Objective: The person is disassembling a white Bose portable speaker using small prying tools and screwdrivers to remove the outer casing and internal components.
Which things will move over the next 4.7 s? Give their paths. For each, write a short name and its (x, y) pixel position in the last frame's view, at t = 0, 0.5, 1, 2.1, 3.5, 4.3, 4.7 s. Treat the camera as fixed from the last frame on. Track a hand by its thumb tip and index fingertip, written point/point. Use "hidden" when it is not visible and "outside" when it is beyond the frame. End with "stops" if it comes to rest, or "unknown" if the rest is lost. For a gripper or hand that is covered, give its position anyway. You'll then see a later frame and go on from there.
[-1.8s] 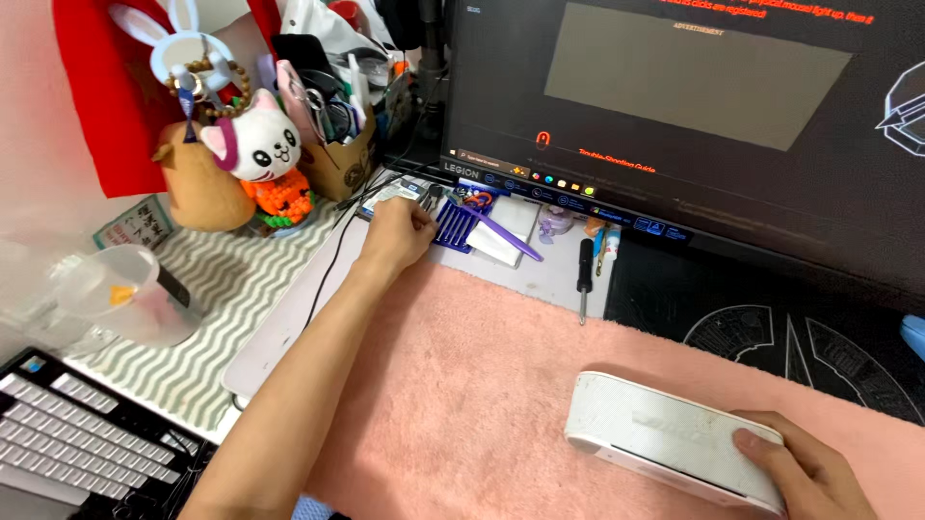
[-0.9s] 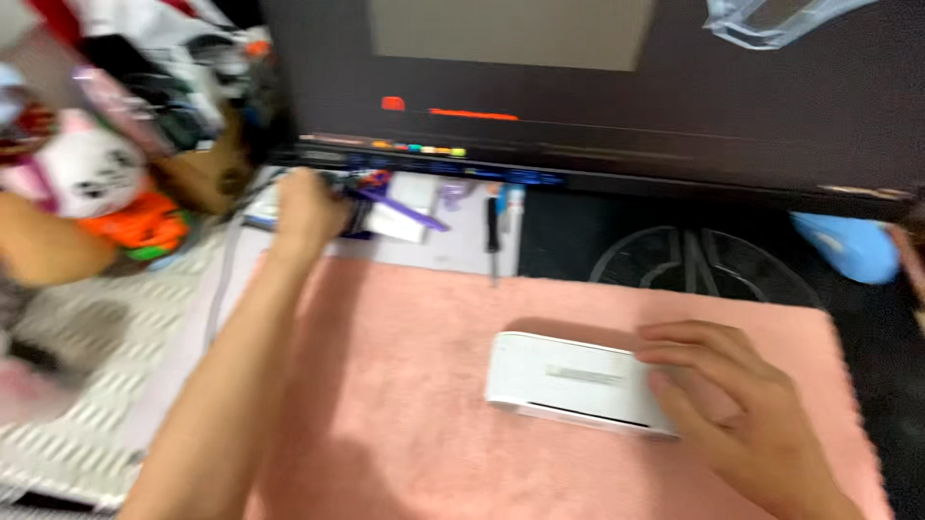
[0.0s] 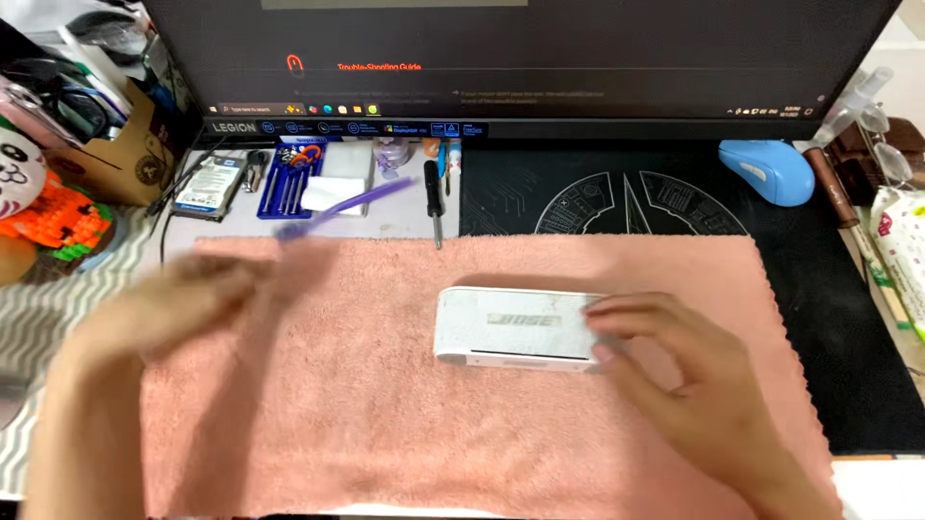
white Bose speaker: (526, 328) (517, 353) (517, 353) (519, 329) (424, 325) (442, 329) (447, 335)
thin silver precision screwdriver: hidden (482, 404) (671, 381) (628, 317) (412, 290) (399, 297) (400, 307)
purple toothbrush: (347, 207) (320, 234) (353, 206) (352, 184) stops
left hand: (262, 271)/(256, 285) (467, 391)/(484, 400) (334, 216)/(330, 198) (454, 372)/(459, 291) (420, 369)/(414, 281) (428, 367)/(414, 280) (387, 308)/(416, 285)
right hand: (602, 343)/(593, 327) (499, 447)/(492, 427) (640, 361)/(649, 354) (593, 376)/(583, 289) (403, 294)/(405, 291) (390, 297)/(383, 294) (390, 297)/(372, 274)

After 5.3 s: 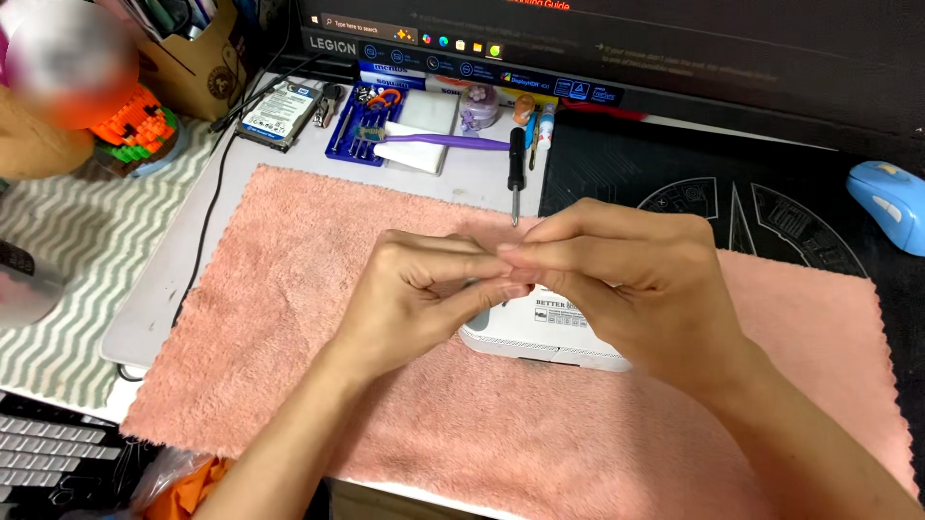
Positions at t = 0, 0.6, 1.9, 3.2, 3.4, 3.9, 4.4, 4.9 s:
white Bose speaker: (549, 326) (549, 326) (549, 326) (574, 323) stops
thin silver precision screwdriver: (510, 289) (509, 291) (510, 292) (609, 240) (708, 231) (860, 249) (913, 238) (729, 285)
left hand: (523, 295)/(530, 271) (520, 291)/(517, 270) (517, 291)/(548, 263) (518, 300)/(508, 295) (481, 207)/(488, 219) (604, 218)/(600, 224) (600, 202)/(611, 206) (633, 284)/(664, 278)
right hand: (528, 261)/(500, 256) (530, 267)/(494, 260) (547, 248)/(490, 263) (617, 209)/(613, 176) (723, 170)/(715, 149) (867, 212)/(829, 190) (909, 207)/(865, 187) (744, 259)/(725, 281)

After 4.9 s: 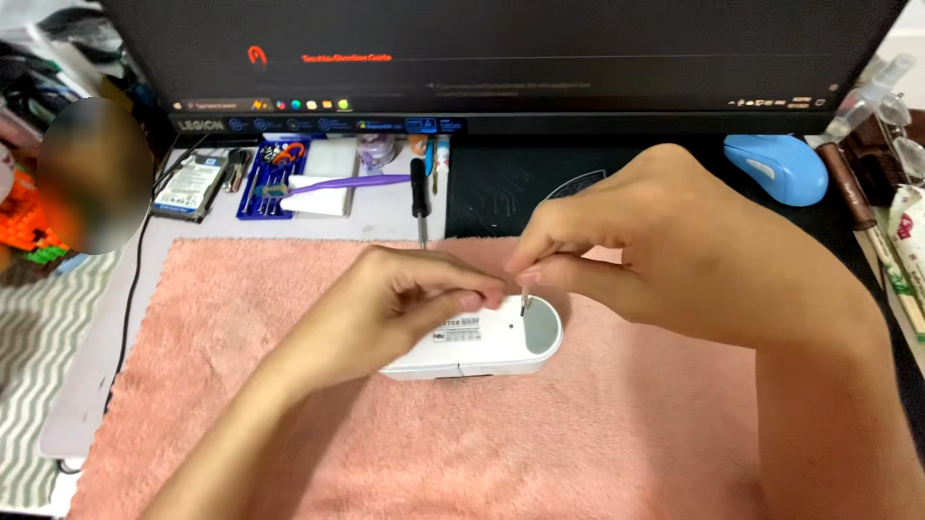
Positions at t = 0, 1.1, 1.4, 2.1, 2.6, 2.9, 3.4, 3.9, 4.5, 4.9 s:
thin silver precision screwdriver: (525, 292) (509, 308) (506, 308) (507, 300) (522, 304) (511, 304) (517, 293) (507, 309) (501, 313) (582, 240)
left hand: (480, 299)/(509, 287) (504, 311)/(515, 302) (506, 310)/(514, 305) (504, 314)/(515, 304) (525, 311)/(540, 308) (525, 312)/(502, 325) (533, 294)/(500, 317) (522, 310)/(540, 316) (512, 336)/(481, 312) (494, 392)/(489, 306)
right hand: (532, 266)/(522, 288) (526, 276)/(497, 299) (524, 279)/(515, 297) (516, 287)/(506, 290) (519, 293)/(515, 299) (521, 286)/(534, 310) (525, 271)/(562, 292) (524, 273)/(526, 303) (505, 289)/(550, 301) (577, 243)/(578, 244)

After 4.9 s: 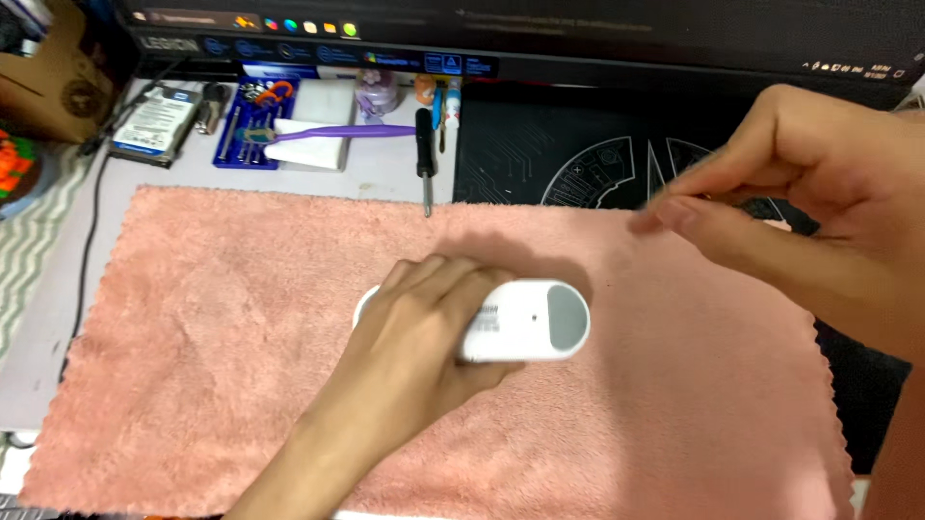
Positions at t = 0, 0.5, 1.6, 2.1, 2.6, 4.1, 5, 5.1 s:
white Bose speaker: (474, 321) (475, 337) (474, 339) (491, 331) (481, 316) (481, 316) (477, 322) (478, 324)
thin silver precision screwdriver: (650, 214) (659, 325) hidden hidden hidden (663, 375) stops
silver precision screwdriver with black tip: hidden hidden hidden hidden hidden (501, 363) (549, 304) (548, 306)
left hand: (513, 377)/(513, 283) (519, 374)/(512, 301) (508, 384)/(511, 300) (423, 372)/(442, 252) (227, 125)/(221, 128) (485, 399)/(488, 369) (549, 366)/(567, 300) (551, 365)/(564, 304)
right hand: (644, 217)/(642, 219) (616, 275)/(617, 279) (625, 376)/(546, 352) (642, 281)/(639, 280) (652, 299)/(662, 275) (634, 281)/(619, 297) (609, 282)/(566, 303) (623, 281)/(563, 300)

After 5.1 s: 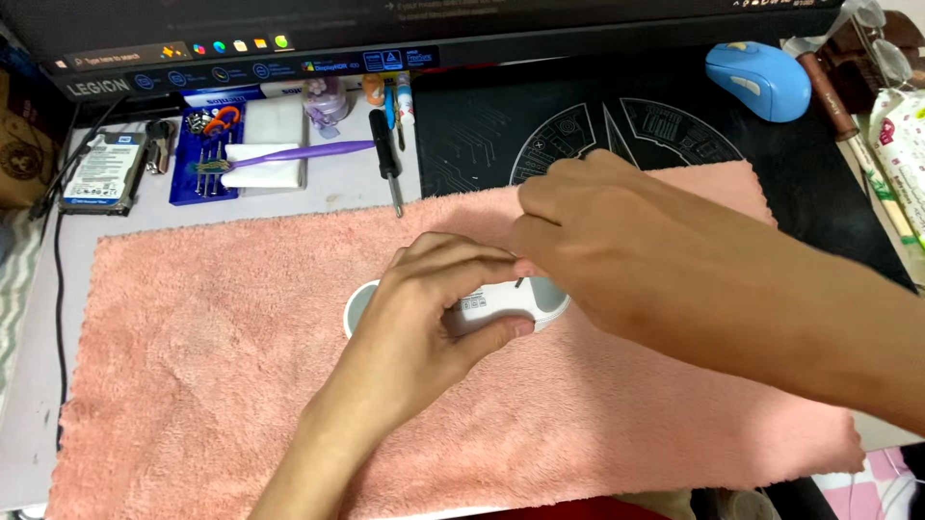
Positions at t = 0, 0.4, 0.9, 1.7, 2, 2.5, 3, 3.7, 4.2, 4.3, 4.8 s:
silver precision screwdriver with black tip: (523, 274) (522, 277) (521, 280) hidden hidden (521, 281) (573, 274) (650, 263) (558, 253) (538, 265) (525, 274)
left hand: (536, 331)/(538, 269) (531, 326)/(516, 285) (533, 327)/(527, 276) (533, 283)/(531, 290) (533, 273)/(502, 296) (513, 302)/(530, 281) (519, 297)/(508, 290) (498, 275)/(502, 243) (510, 291)/(525, 289) (505, 295)/(527, 291) (502, 296)/(524, 286)
right hand: (590, 237)/(536, 266) (609, 262)/(595, 295) (600, 233)/(593, 282) (585, 233)/(569, 266) (562, 249)/(528, 283) (579, 239)/(562, 273) (585, 241)/(588, 285) (661, 274)/(656, 282) (554, 268)/(548, 263) (551, 259)/(552, 270) (610, 225)/(557, 272)

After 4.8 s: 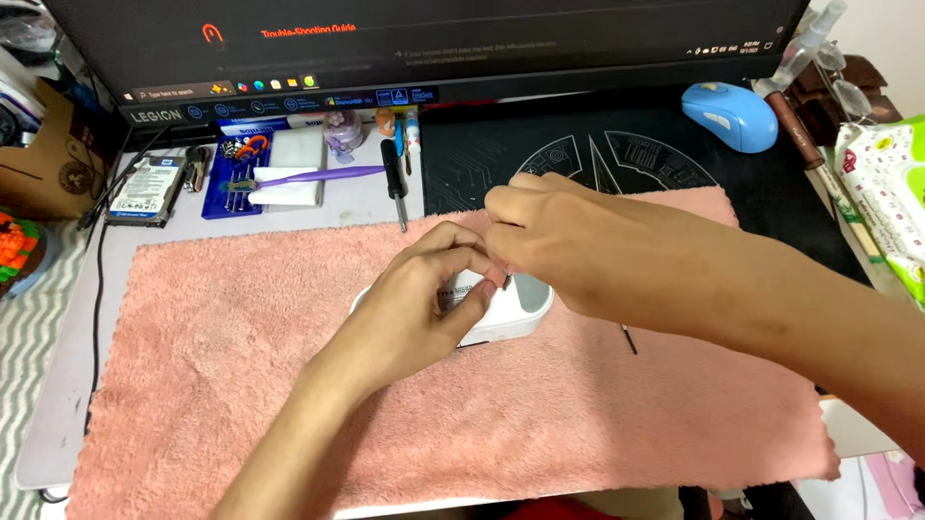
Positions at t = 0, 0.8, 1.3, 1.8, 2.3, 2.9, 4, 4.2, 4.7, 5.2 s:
thin silver precision screwdriver: (627, 335) (627, 335) (627, 335) (621, 319) (651, 271) (267, 370) hidden hidden hidden hidden
silver precision screwdriver with black tip: (509, 277) (549, 244) (642, 263) (631, 292) (676, 255) (409, 360) (534, 342) (550, 274) (581, 250) (553, 281)
left hand: (487, 294)/(507, 286) (506, 292)/(509, 291) (516, 286)/(488, 283) (504, 232)/(487, 228) (470, 183)/(460, 187) (313, 348)/(322, 349) (241, 186)/(197, 184) (209, 182)/(194, 183) (217, 184)/(205, 182) (369, 333)/(372, 286)
right hand: (582, 236)/(536, 276) (604, 224)/(582, 264) (669, 279)/(633, 251) (605, 315)/(620, 317) (651, 283)/(641, 295) (423, 379)/(407, 345) (526, 347)/(507, 327) (566, 295)/(540, 293) (592, 270)/(565, 264) (546, 311)/(528, 270)

